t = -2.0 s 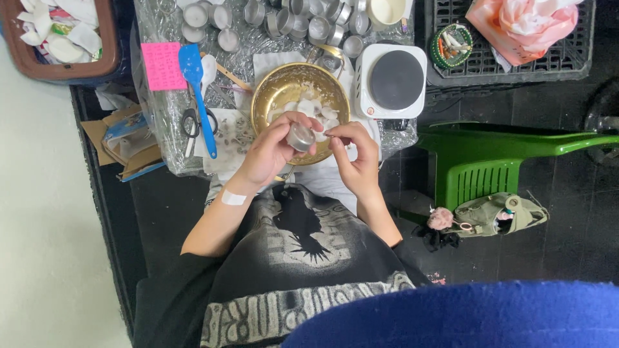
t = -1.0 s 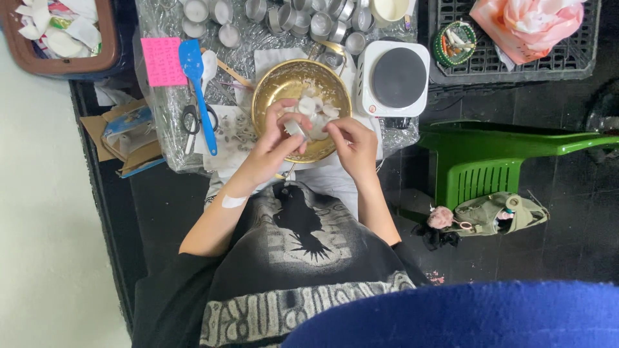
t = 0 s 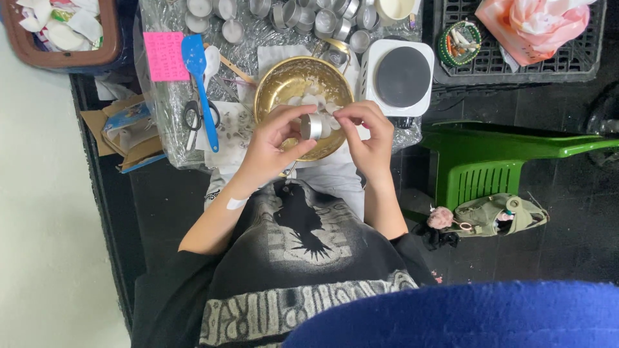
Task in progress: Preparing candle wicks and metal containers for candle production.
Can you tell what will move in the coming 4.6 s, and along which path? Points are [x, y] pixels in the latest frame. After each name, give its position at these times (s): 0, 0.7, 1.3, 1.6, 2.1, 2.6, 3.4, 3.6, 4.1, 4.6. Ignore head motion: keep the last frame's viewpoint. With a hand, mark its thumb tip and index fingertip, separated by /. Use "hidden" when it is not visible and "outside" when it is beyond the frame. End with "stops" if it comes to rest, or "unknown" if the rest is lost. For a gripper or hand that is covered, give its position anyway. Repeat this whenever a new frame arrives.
metal pick with pink handle: [334, 116] [332, 123] [332, 129] [329, 130] [329, 126] [331, 133] [333, 130] [333, 130] stops
left hand: [313, 144]/[314, 107] [317, 143]/[319, 110] [317, 140]/[318, 109] [315, 136]/[315, 105] [316, 138]/[315, 107] [311, 134]/[309, 103] [284, 114]/[308, 104] [291, 117]/[307, 107] [301, 125]/[305, 111] [304, 125]/[304, 121]
right hand: [340, 118]/[339, 113] [339, 125]/[338, 122] [338, 130]/[338, 128] [336, 131]/[336, 129] [338, 127]/[337, 125] [338, 134]/[337, 132] [342, 134]/[342, 131] [340, 135]/[340, 131] stops

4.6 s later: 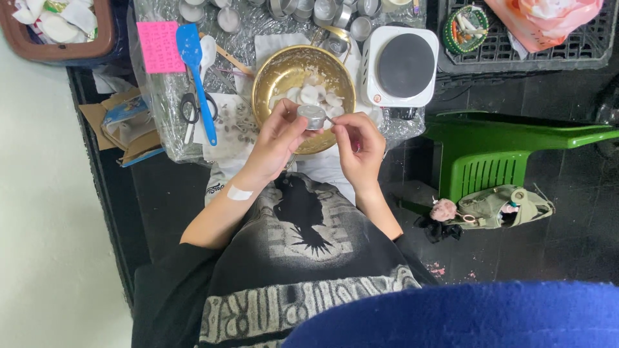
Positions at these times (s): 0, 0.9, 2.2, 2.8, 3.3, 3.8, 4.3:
left hand: [303, 119]/[304, 115] [300, 119]/[301, 115] [305, 121]/[303, 118] [301, 119]/[297, 115] [305, 123]/[296, 113] [305, 125]/[295, 112] [309, 133]/[299, 103]

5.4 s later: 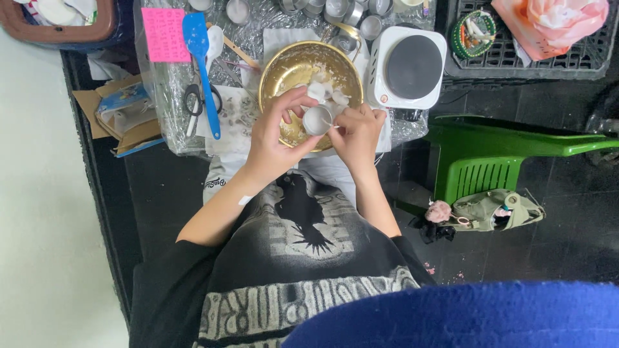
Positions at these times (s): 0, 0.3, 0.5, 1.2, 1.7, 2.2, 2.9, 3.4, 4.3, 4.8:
aluminum tealight cup: [317, 120] [319, 120] [323, 122] [347, 125] [430, 75] [425, 72] stops
aluminum tealight cup: [238, 11] [238, 11] [238, 11] [238, 11] [238, 11] [238, 11] [238, 11] [238, 11] [238, 11] [266, 45]
metal pick with pink handle: [334, 127] hidden hidden hidden hidden hidden hidden [362, 132] [291, 101] [250, 83]
left hand: [321, 134]/[301, 87] [319, 135]/[304, 88] [317, 132]/[308, 95] [317, 140]/[313, 117] [297, 131]/[302, 124] [330, 134]/[339, 111] [305, 131]/[319, 108] [329, 151]/[331, 131] [257, 92]/[248, 80] [244, 26]/[240, 22]
right hand: [327, 124]/[335, 126] [334, 123]/[334, 116] [325, 137]/[336, 101] [342, 143]/[356, 109] [432, 84]/[452, 77] [311, 148]/[312, 134] [357, 127]/[348, 128] [350, 120]/[341, 114] [341, 131]/[342, 108] [338, 130]/[336, 113]

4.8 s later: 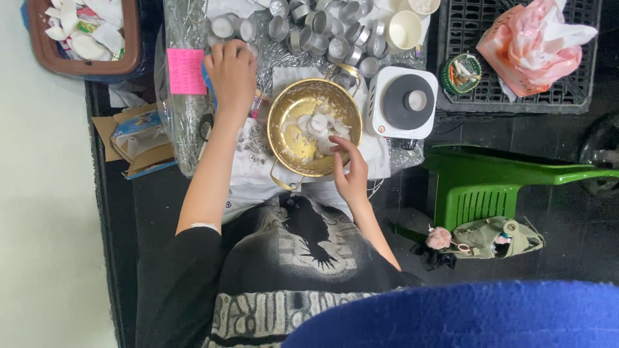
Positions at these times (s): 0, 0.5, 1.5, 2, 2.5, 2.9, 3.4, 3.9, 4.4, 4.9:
aluminum tealight cup: [276, 81] [301, 113] [328, 146] [334, 155] [410, 124] stops
left hand: [253, 61]/[250, 58] [282, 116]/[293, 109] [318, 156]/[314, 153] [325, 171]/[325, 164] [324, 171]/[324, 163] [332, 173]/[333, 146] [332, 152]/[336, 115] [356, 180]/[369, 143] [356, 156]/[356, 122] [273, 129]/[285, 96]
right hand: [337, 154]/[336, 138] [333, 145]/[331, 130] [321, 159]/[338, 136] [332, 170]/[338, 143] [399, 136]/[421, 120] [353, 151]/[359, 130] [351, 142]/[319, 127] [341, 147]/[312, 129] [356, 139]/[331, 113] [373, 152]/[389, 122]

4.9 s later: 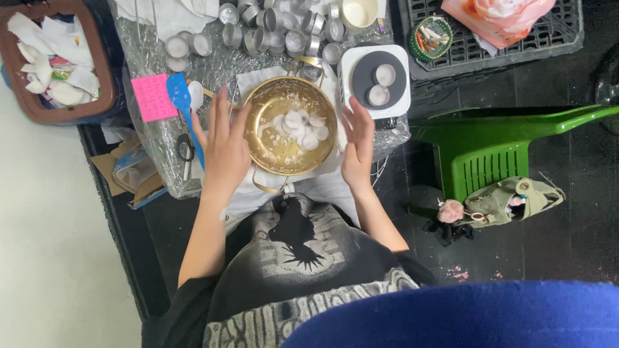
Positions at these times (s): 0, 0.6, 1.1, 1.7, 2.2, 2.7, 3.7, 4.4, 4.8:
metal pick with pink handle: [224, 120] [222, 119] [208, 111] [361, 136] [408, 80] [415, 81] [430, 99] [403, 98] [395, 102]
left hand: [241, 136]/[243, 100] [223, 131]/[218, 115] [214, 115]/[207, 113] [313, 165]/[304, 139] [283, 146]/[255, 107] stops
right hand: [347, 135]/[355, 102] [339, 141]/[341, 132] [343, 141]/[342, 137] [360, 132]/[355, 127] [410, 80]/[404, 77] [417, 79]/[409, 79] [428, 95]/[420, 96] [405, 95]/[399, 95] [396, 100]/[391, 100]

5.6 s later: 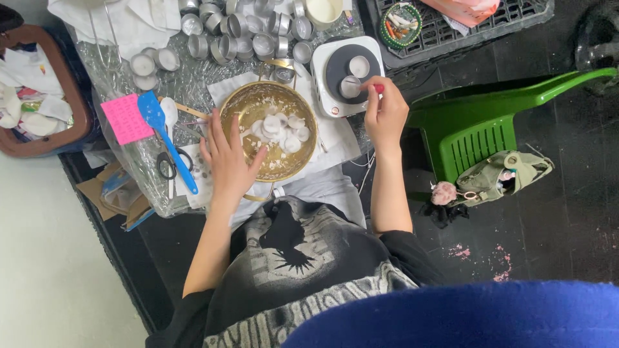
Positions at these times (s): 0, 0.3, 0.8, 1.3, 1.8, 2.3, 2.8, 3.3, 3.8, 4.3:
metal pick with pink handle: [372, 87] [384, 89] [381, 90] [382, 93] [385, 89] [397, 72] [389, 65] [388, 55] [388, 58] [418, 81]
left hand: [266, 149]/[234, 116] [265, 149]/[233, 116] [266, 149]/[233, 117] [265, 149]/[233, 117] [265, 149]/[233, 117] [265, 150]/[233, 116] [265, 149]/[232, 116] [266, 149]/[231, 116] [264, 149]/[231, 117] [314, 148]/[318, 134]
right hand: [373, 85]/[368, 85] [382, 87]/[376, 88] [380, 87]/[373, 87] [383, 90]/[377, 93] [386, 86]/[382, 89] [399, 71]/[394, 71] [389, 62]/[383, 64] [385, 50]/[387, 57] [384, 53]/[385, 59] [422, 78]/[412, 78]

